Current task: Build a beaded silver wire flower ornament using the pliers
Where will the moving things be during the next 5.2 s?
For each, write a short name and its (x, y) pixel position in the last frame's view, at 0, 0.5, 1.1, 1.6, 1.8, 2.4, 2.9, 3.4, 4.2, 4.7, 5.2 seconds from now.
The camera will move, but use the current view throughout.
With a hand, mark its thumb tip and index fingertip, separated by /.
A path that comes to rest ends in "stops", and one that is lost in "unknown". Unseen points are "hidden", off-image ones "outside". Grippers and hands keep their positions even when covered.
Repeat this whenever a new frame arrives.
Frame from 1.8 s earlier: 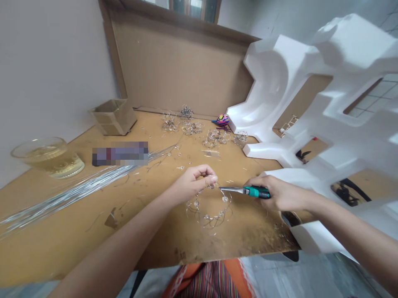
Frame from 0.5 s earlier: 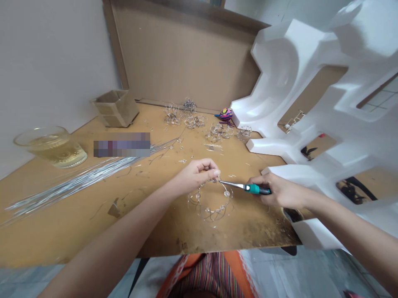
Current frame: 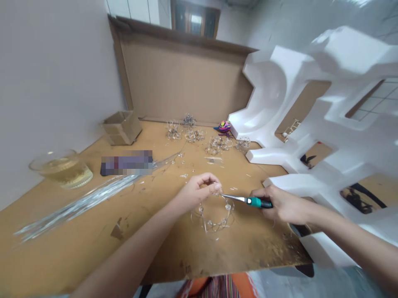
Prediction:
green-handled needle-nose pliers: (250, 201) (249, 190) (246, 193) (247, 188) (244, 187) (245, 189) (249, 190) stops
beaded silver wire flower ring: (213, 212) (216, 191) (213, 188) (213, 187) (214, 188) (217, 192) (219, 191) (221, 191) (219, 189) (219, 191) (220, 195)
left hand: (221, 184)/(219, 186) (212, 172)/(210, 176) (212, 182)/(210, 180) (214, 182)/(210, 181) (216, 184)/(212, 183) (219, 189)/(215, 186) (217, 186)/(217, 186) (219, 187)/(217, 187) (220, 188)/(218, 186) (219, 187)/(216, 187) (219, 185)/(216, 186)
right hand: (268, 212)/(265, 210) (263, 201)/(258, 201) (258, 202)/(250, 201) (260, 195)/(250, 187) (256, 193)/(246, 184) (257, 194)/(251, 188) (263, 198)/(254, 193) (260, 189)/(255, 182) (264, 190)/(260, 188) stops

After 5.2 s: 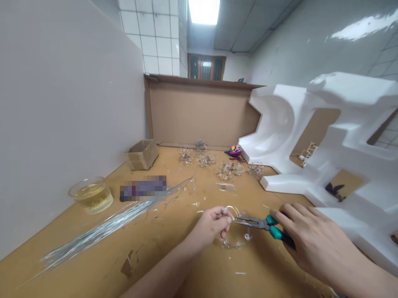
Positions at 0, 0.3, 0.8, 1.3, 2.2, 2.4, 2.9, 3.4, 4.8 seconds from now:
green-handled needle-nose pliers: (267, 224) (282, 228) (280, 229) (279, 230) (276, 233) (275, 234) (277, 236) (276, 235) (251, 216)
beaded silver wire flower ring: (235, 230) (234, 230) (239, 247) (241, 246) (239, 243) (240, 244) (242, 245) (241, 245) (232, 232)
left hand: (233, 217)/(230, 218) (232, 219)/(230, 219) (237, 230)/(236, 229) (237, 231)/(237, 230) (239, 230)/(237, 230) (239, 231)/(237, 231) (237, 232)/(237, 232) (238, 228)/(237, 229) (230, 215)/(226, 219)
right hand: (284, 228)/(277, 222) (300, 233)/(284, 218) unknown

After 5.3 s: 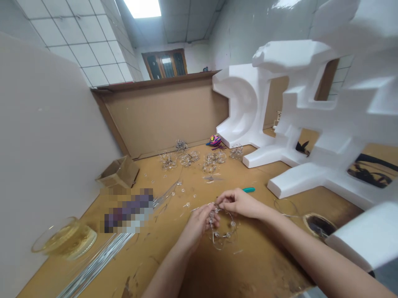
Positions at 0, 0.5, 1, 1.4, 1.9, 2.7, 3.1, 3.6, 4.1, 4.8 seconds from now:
beaded silver wire flower ring: (223, 223) (225, 220) (224, 222) (226, 224) (225, 222) (228, 230) (227, 223) (217, 207) stops
left hand: (214, 204)/(217, 209) (210, 214)/(210, 217) (212, 215)/(213, 206) (214, 214)/(216, 209) (209, 219)/(213, 213) (218, 230)/(220, 215) (219, 225)/(216, 217) (215, 209)/(207, 204) (215, 208)/(206, 204) (223, 217)/(209, 207)
right hand: (221, 207)/(217, 207) (226, 204)/(221, 200) (228, 211)/(219, 205) (226, 209)/(224, 211) (225, 205)/(226, 208) (227, 216)/(219, 216) (227, 215)/(219, 208) (229, 190)/(226, 189) (224, 193)/(221, 193) (225, 199)/(223, 192)

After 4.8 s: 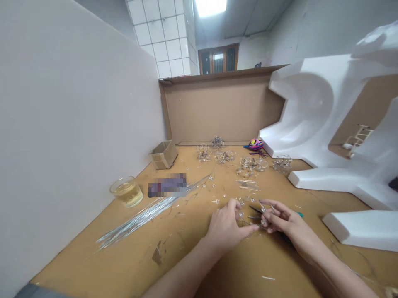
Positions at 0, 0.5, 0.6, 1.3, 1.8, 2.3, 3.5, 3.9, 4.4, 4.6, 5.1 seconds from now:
beaded silver wire flower ring: (251, 215) (251, 215) (251, 215) (247, 238) (246, 249) (245, 254) stops
left hand: (257, 229)/(241, 211) (258, 230)/(240, 203) (258, 232)/(241, 202) (240, 218)/(242, 221) (231, 228)/(240, 228) (232, 233)/(242, 230) (226, 210)/(230, 214) (228, 211)/(232, 211) (226, 208)/(226, 216) (225, 207)/(226, 214) (229, 207)/(231, 214)
right hand: (265, 211)/(260, 202) (265, 211)/(261, 203) (265, 211)/(260, 203) (254, 229)/(247, 220) (253, 236)/(245, 232) (260, 194)/(259, 198) (250, 205)/(248, 209) (253, 203)/(252, 208) (255, 200)/(256, 204) (260, 189)/(255, 190) (251, 204)/(248, 205)

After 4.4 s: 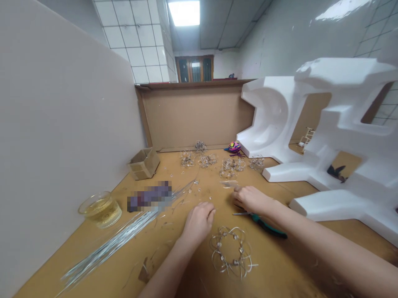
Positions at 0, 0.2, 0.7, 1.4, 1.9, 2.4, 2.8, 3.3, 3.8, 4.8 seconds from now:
green-handled needle-nose pliers: (254, 216) (254, 216) (254, 216) (254, 216) (254, 216) (254, 216) (254, 216) (254, 216) (254, 216) (257, 203)
short silver wire piece: hidden hidden (222, 204) (224, 207) (225, 209) (228, 210) (229, 209) (229, 210) (229, 214) (225, 210)
left hand: (212, 210)/(213, 218) (212, 209)/(213, 216) (215, 208)/(218, 214) (221, 213)/(222, 212) (224, 208)/(223, 213) (229, 210)/(225, 214) (230, 210)/(226, 215) (228, 209)/(225, 211) (232, 211)/(227, 215) (225, 210)/(219, 214)
right hand: (238, 198)/(238, 201) (241, 188)/(237, 189) (234, 202)/(232, 203) (234, 208)/(235, 213) (226, 211)/(228, 214) (229, 212)/(231, 215) (233, 212)/(232, 215) (231, 214)/(231, 216) (231, 216)/(231, 218) (272, 214)/(262, 202)

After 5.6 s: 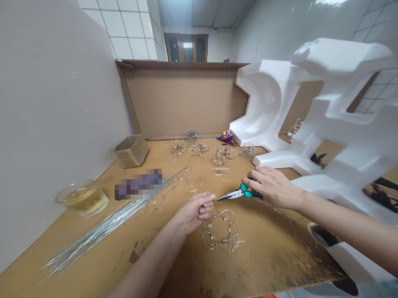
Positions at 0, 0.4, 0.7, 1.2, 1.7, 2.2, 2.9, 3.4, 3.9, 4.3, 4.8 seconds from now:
green-handled needle-nose pliers: (243, 192) (242, 192) (241, 193) (248, 190) (249, 190) (242, 198) (240, 198) (240, 198) (243, 197) (249, 183) (241, 192)
short silver wire piece: (216, 199) (215, 199) (216, 199) (218, 194) (216, 192) (214, 203) (214, 204) (214, 204) (213, 190) (211, 186) (218, 202)
left hand: (216, 197)/(206, 201) (216, 198)/(207, 202) (216, 197)/(212, 200) (218, 194)/(213, 196) (215, 197)/(211, 202) (215, 199)/(210, 203) (216, 199)/(210, 204) (215, 200)/(210, 204) (215, 194)/(213, 200) (213, 191)/(210, 196) (221, 200)/(218, 205)
right hand: (249, 190)/(244, 183) (248, 190)/(244, 184) (252, 194)/(246, 189) (268, 196)/(261, 194) (266, 197)/(256, 189) (253, 194)/(244, 190) (250, 192)/(243, 190) (249, 193)/(243, 190) (260, 206)/(253, 204) (257, 195)/(253, 188) (240, 194)/(242, 189)

